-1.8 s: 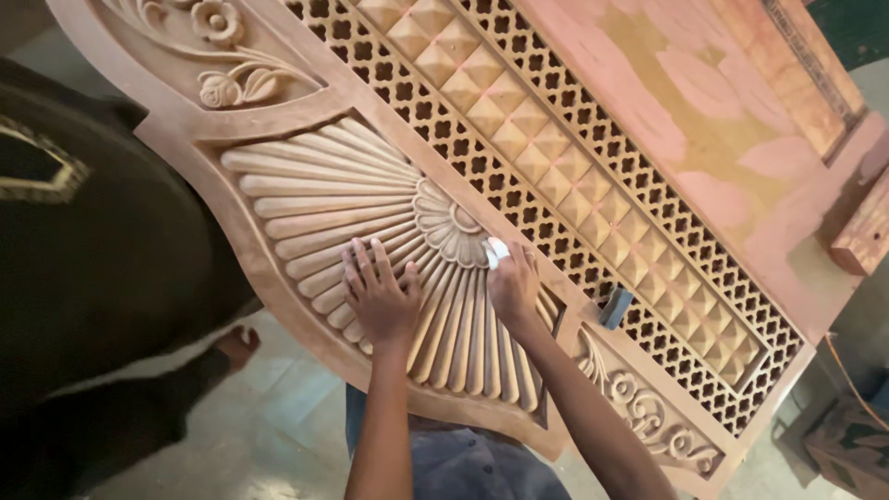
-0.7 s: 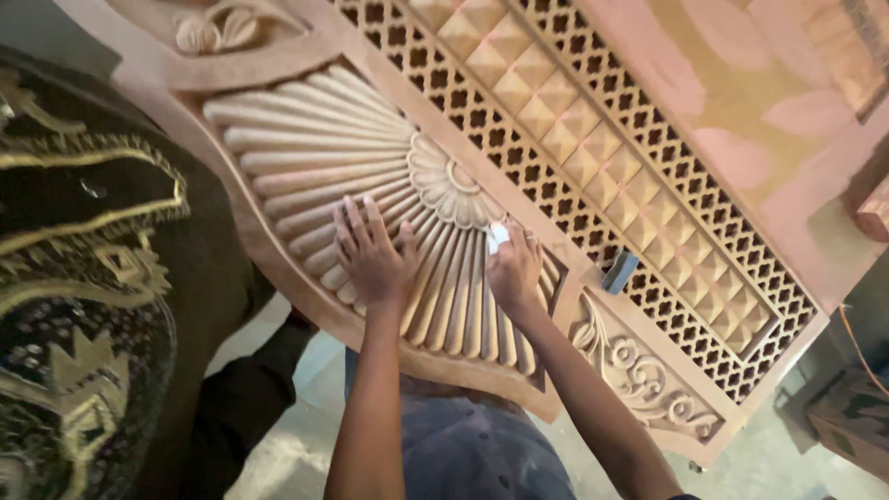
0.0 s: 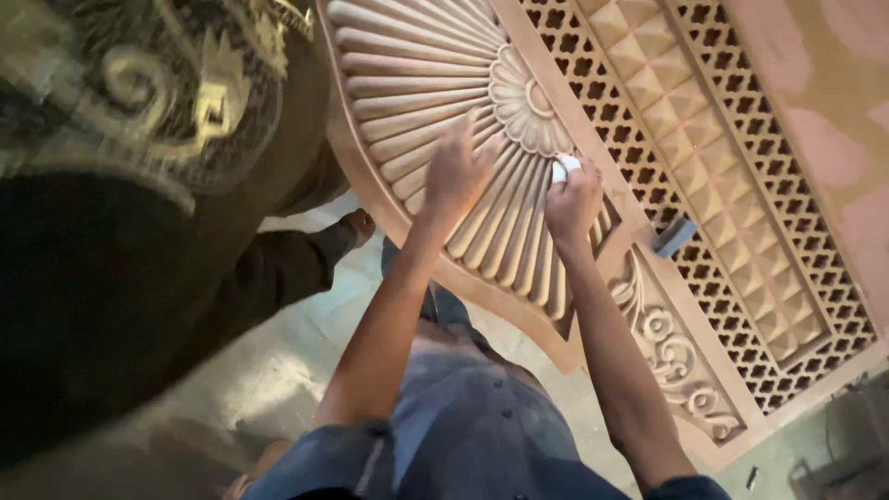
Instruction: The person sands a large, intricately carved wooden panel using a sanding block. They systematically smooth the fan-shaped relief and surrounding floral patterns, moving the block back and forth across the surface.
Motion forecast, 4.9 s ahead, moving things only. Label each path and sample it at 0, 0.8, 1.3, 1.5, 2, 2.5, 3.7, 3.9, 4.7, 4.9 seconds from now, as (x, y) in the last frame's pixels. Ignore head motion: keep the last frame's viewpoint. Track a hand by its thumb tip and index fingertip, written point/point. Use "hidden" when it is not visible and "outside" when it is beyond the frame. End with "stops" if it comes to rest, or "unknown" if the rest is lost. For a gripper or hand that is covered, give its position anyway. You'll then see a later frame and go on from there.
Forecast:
small gray piece of sandpaper: (558, 161) (539, 178) (575, 182) (573, 199) (586, 193) (598, 183) (581, 157) (581, 157) (595, 206) (586, 207)
left hand: (502, 146)/(472, 106) (633, 268)/(566, 119) outside (594, 352)/(538, 313) (525, 189)/(508, 152) (539, 166)/(519, 131) (523, 148)/(505, 107) (526, 149)/(508, 108) (543, 199)/(523, 163) (543, 202)/(522, 168)
right hand: (563, 180)/(562, 163) (551, 177)/(547, 181) (570, 211)/(571, 207) (572, 218)/(573, 202) (591, 210)/(591, 189) (597, 182)/(599, 174) (581, 158)/(584, 148) (582, 159)/(585, 149) (591, 210)/(595, 197) (586, 218)/(593, 204)

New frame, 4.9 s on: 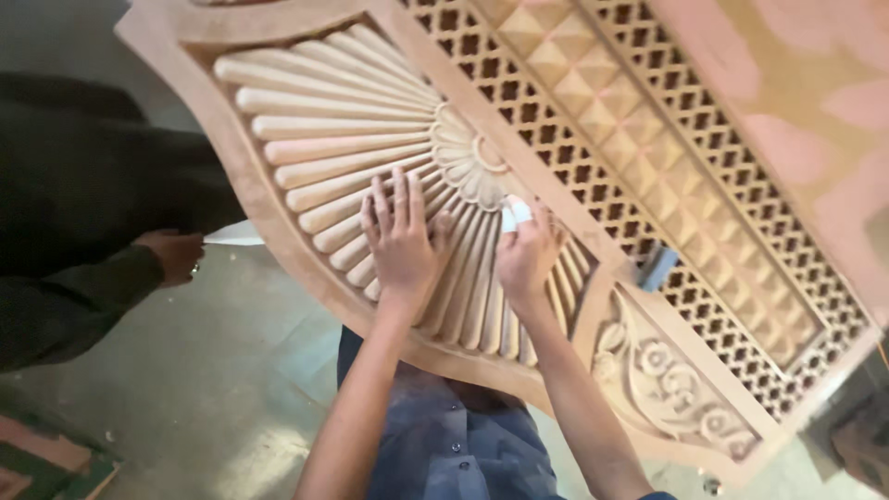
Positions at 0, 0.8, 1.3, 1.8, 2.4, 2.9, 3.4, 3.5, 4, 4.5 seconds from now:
small gray piece of sandpaper: (508, 207) (517, 208) (498, 185) (497, 206) (494, 212) (485, 176) (466, 193) (466, 184) (462, 189) (477, 160)
left hand: (448, 214)/(414, 177) (452, 206)/(416, 170) (455, 200)/(421, 162) (459, 197)/(427, 160) (461, 197)/(431, 159) (444, 193)/(432, 158) stops
right hand: (511, 219)/(516, 202) (523, 220)/(520, 198) (510, 230)/(509, 223) (503, 229)/(505, 206) (498, 232)/(507, 196) (490, 223)/(498, 185) (478, 223)/(478, 186) (481, 224)/(482, 189) (478, 210)/(477, 188) (481, 190)/(480, 180)

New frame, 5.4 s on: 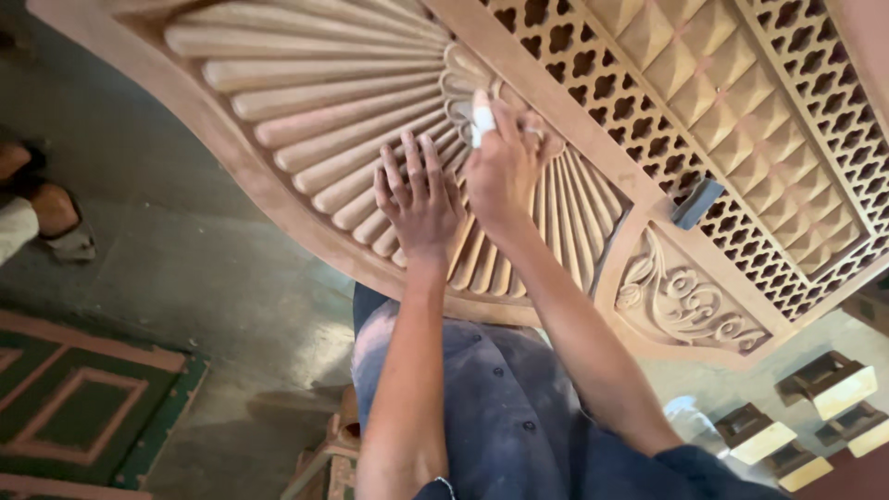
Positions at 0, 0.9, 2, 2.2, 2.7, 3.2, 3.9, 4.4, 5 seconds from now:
small gray piece of sandpaper: (467, 111) (465, 63) (505, 145) (523, 143) (590, 187) (607, 204) (619, 210) (625, 246) (626, 258)
left hand: (442, 169)/(422, 137) (451, 180)/(429, 142) (451, 182)/(413, 147) (448, 184)/(410, 149) (449, 185)/(411, 150) (459, 184)/(425, 149) (458, 182)/(424, 146) (446, 186)/(419, 157) (456, 184)/(432, 161)
right hand: (470, 146)/(468, 132) (465, 123)/(480, 96) (511, 168)/(512, 155) (534, 171)/(532, 167) (586, 198)/(583, 184) (608, 222)/(610, 221) (625, 213)/(621, 212) (626, 222)/(637, 239) (641, 232)/(646, 249)

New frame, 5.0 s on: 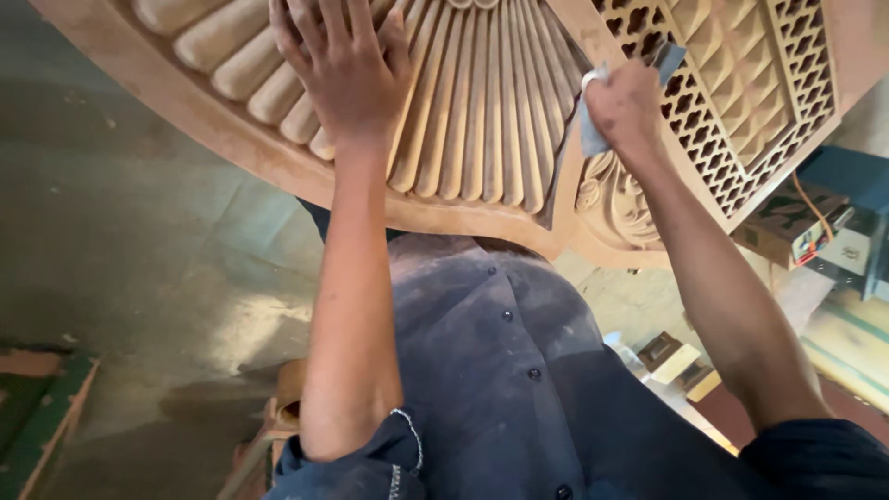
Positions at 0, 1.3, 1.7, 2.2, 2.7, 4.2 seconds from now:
small gray piece of sandpaper: (592, 125) (577, 82) (504, 58) outside outside (370, 48)
left hand: (385, 14)/outside outside outside outside (392, 12)/outside (353, 67)/(357, 50)
right hand: (605, 91)/(613, 108) (578, 120)/(572, 105) (519, 90)/(507, 53) outside outside (391, 54)/(372, 6)

